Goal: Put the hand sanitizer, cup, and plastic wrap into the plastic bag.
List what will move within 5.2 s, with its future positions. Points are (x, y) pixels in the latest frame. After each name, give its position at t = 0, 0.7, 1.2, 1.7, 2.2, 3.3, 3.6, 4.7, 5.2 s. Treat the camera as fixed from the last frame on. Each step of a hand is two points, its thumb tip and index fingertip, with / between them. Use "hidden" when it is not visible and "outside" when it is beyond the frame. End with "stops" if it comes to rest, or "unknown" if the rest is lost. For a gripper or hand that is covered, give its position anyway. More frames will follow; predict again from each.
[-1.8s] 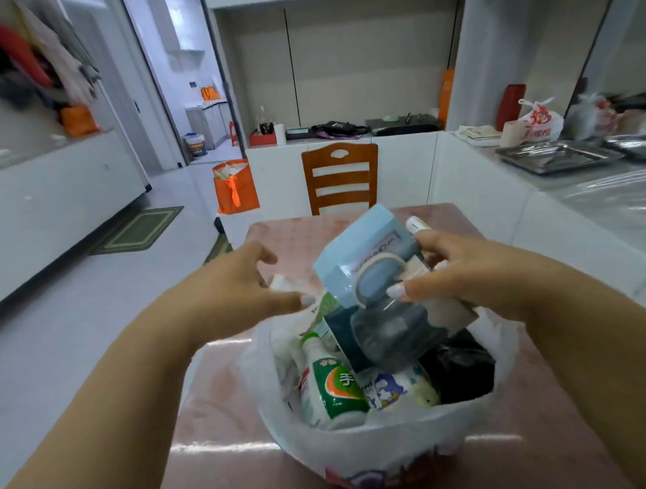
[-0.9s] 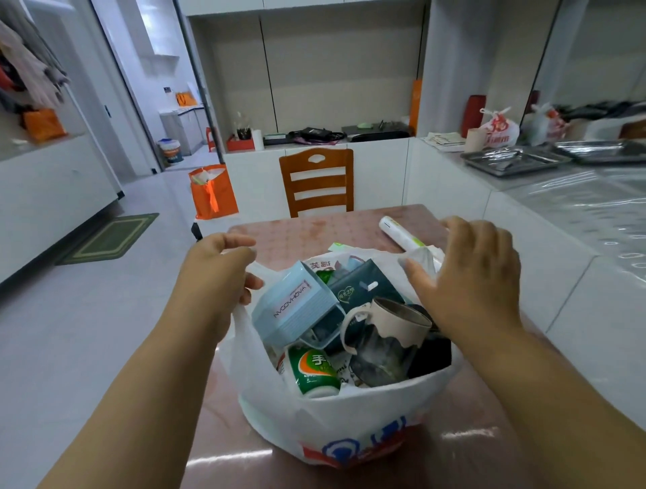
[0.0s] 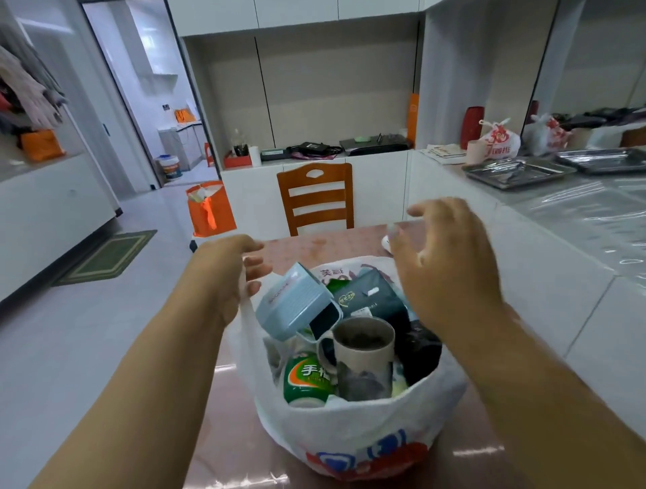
white plastic bag with cartoon face: (353, 418) (333, 409) (351, 415) (361, 417) (357, 414) (349, 416) (358, 414) (357, 422) (351, 418)
light blue plastic cup: (297, 303) (283, 310) (291, 306) (291, 306) (314, 307) (306, 303) (278, 298) stops
left hand: (258, 248)/(261, 249) (234, 237)/(246, 234) (250, 241)/(253, 245) (296, 240)/(298, 227) (305, 278)/(316, 275) (297, 301)/(301, 279) (352, 302)/(355, 302) (268, 260)/(267, 254) (240, 264)/(238, 269)
right hand: (384, 227)/(402, 211) (262, 285)/(268, 280) (345, 254)/(345, 270) (486, 182)/(427, 230) (445, 193)/(404, 240) (446, 194)/(403, 237) (453, 192)/(405, 235) (392, 191)/(402, 226) (292, 317)/(287, 319)

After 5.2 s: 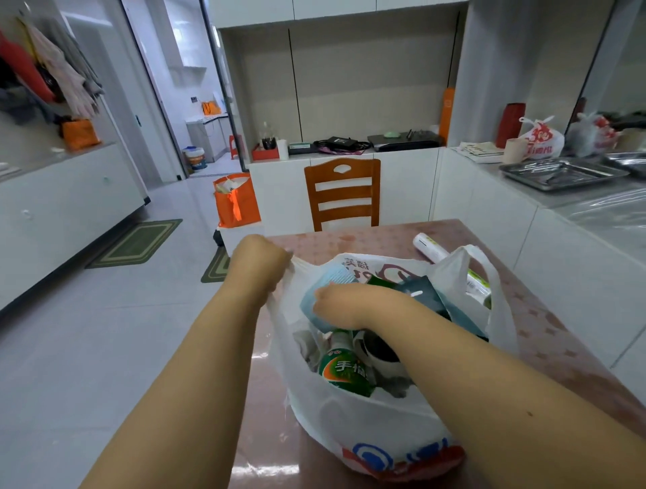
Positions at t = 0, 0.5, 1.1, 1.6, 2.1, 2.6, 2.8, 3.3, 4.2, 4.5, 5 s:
white plastic bag with cartoon face: (378, 418) (383, 429) (393, 369) (393, 369) (393, 369) (393, 369) (393, 369) (380, 402) (372, 392) (371, 390) (369, 325)
light blue plastic cup: (323, 297) (325, 312) (342, 292) (342, 292) (342, 292) (342, 292) (342, 292) (342, 292) (342, 292) (342, 292) hidden
long green plastic wrap box: hidden hidden (416, 268) (408, 275) (433, 279) (421, 123) (390, 110) (390, 176) (386, 317) (408, 233) (408, 233)
white roll with green label: (452, 269) (452, 269) (452, 269) (452, 269) (419, 229) (421, 220) (422, 214) (429, 169) (361, 298) (421, 205) (421, 205)
left hand: (287, 257)/(283, 261) (291, 242)/(288, 259) (327, 208)/(334, 232) (359, 230)/(367, 251) (351, 238)/(359, 257) (326, 197)/(337, 216) (313, 200)/(313, 221) (304, 266)/(312, 279) (295, 234)/(294, 246) (293, 236)/(293, 248) (293, 150)/(296, 158)
right hand: (336, 313)/(330, 314) (332, 305)/(330, 301) (419, 228)/(419, 232) (414, 284)/(424, 273) (429, 287)/(453, 268) (413, 152)/(410, 146) (379, 130)/(372, 125) (381, 227)/(385, 178) (411, 332)/(370, 269) (485, 259)/(506, 236) (522, 99)/(512, 100)

